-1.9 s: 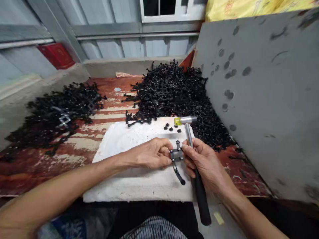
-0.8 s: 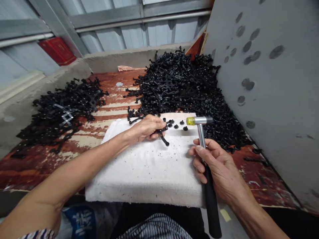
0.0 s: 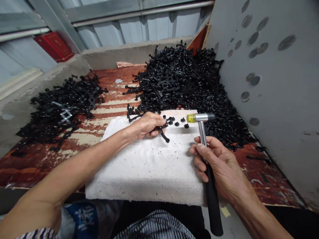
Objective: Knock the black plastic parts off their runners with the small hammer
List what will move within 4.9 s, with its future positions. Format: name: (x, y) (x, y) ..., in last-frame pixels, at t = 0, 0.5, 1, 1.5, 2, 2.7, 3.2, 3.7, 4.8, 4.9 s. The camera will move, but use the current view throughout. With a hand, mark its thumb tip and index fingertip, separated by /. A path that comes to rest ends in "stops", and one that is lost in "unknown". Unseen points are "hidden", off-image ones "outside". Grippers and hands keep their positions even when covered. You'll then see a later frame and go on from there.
small hammer with yellow tip and black grip: (207, 169) (207, 168) (208, 158) (204, 143) (201, 143) (204, 157) (202, 156) (207, 166) (214, 152) (215, 150)
black plastic runner with curved arms: (160, 128) (161, 129) (160, 129) (160, 129) (159, 130) (168, 149) (173, 141) (168, 124) stops
left hand: (168, 122)/(165, 129) (167, 122)/(165, 129) (166, 123)/(162, 129) (165, 124)/(161, 128) (165, 124)/(162, 129) (175, 144)/(169, 150) (178, 134)/(175, 134) (169, 119)/(165, 121) stops
right hand: (195, 143)/(197, 142) (194, 143)/(196, 142) (193, 137)/(186, 122) (192, 132)/(177, 110) (191, 135)/(177, 116) (179, 133)/(186, 138) (183, 131)/(189, 135) (195, 137)/(200, 144) (201, 136)/(193, 117) (201, 134)/(190, 115)

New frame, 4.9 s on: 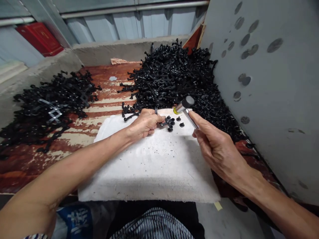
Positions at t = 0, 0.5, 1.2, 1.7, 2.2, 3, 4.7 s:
small hammer with yellow tip and black grip: (209, 147) (206, 143) (205, 142) (206, 145) (209, 169) (208, 168) (200, 134)
black plastic runner with curved arms: (163, 123) (165, 123) (165, 123) (165, 124) (165, 129) (165, 129) (161, 129)
left hand: (165, 118)/(160, 118) (168, 120)/(165, 119) (167, 121)/(163, 120) (167, 119)/(165, 119) (168, 121)/(162, 126) (169, 121)/(162, 125) (164, 126)/(158, 124)
right hand: (196, 133)/(185, 113) (194, 135)/(181, 116) (196, 133)/(182, 114) (196, 136)/(184, 117) (197, 141)/(196, 126) (197, 140)/(196, 126) (189, 124)/(177, 105)

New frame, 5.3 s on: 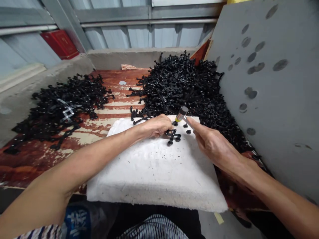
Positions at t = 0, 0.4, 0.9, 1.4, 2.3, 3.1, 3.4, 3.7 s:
small hammer with yellow tip and black grip: (208, 145) (213, 142) (211, 162) (213, 173) (219, 175) (229, 165) (226, 156) (242, 154)
black plastic runner with curved arms: (172, 134) (172, 135) (179, 149) (181, 145) (183, 137) stops
left hand: (173, 129)/(168, 128) (174, 129)/(170, 129) (185, 143)/(178, 145) (186, 138)/(185, 145) (189, 133)/(187, 139) (189, 134)/(185, 139) stops
right hand: (198, 133)/(184, 116) (199, 131)/(188, 114) (192, 140)/(197, 143) (200, 146)/(200, 152) (210, 144)/(209, 152) (218, 144)/(210, 129) (218, 144)/(204, 124) (226, 140)/(218, 117)

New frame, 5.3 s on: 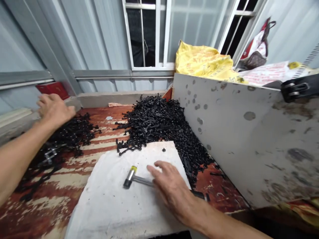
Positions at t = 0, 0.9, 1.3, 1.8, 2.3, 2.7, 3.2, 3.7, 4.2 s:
handful of small black plastic caps: hidden hidden hidden hidden (187, 136) (193, 139) (167, 145) (160, 160) (161, 164)
left hand: (91, 102)/(85, 111) (168, 126)/(172, 124) (179, 132)/(178, 133) (183, 124)/(183, 123) (187, 127)/(190, 129) (190, 127)/(194, 129) (162, 135)/(165, 136) (156, 145)/(159, 145) (152, 160)/(158, 160)
right hand: (161, 178)/(148, 166) (181, 141)/(187, 133) (182, 135)/(185, 129) unknown

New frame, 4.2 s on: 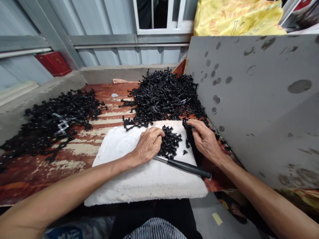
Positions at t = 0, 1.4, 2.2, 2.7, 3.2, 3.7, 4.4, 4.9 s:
small hammer with yellow tip and black grip: (172, 162) (172, 162) (172, 162) (185, 161) (189, 177) (189, 174) (189, 177) (189, 178)
black plastic runner with lattice center: hidden hidden (134, 137) (139, 137) (141, 133) (143, 125) (144, 120) (141, 117)
left hand: (159, 136)/(165, 137) (143, 154)/(148, 151) (140, 154)/(145, 155) (148, 156)/(145, 136) (139, 149)/(147, 140) (142, 126)/(144, 126) (143, 116)/(146, 117) (144, 109)/(145, 111)
right hand: (191, 131)/(182, 124) (191, 127)/(192, 121) (148, 138)/(147, 133) (171, 160)/(170, 160) (181, 160)/(182, 159) (185, 154)/(182, 156) (184, 157)/(183, 159) (184, 159)/(182, 160)

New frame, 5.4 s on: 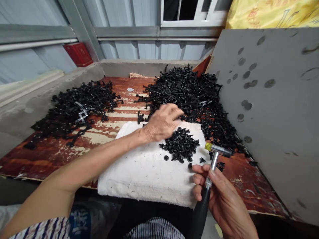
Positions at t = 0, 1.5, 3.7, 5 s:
left hand: (179, 122)/(181, 116) (149, 164)/(154, 144) (156, 159)/(159, 135) (172, 162)/(172, 139)

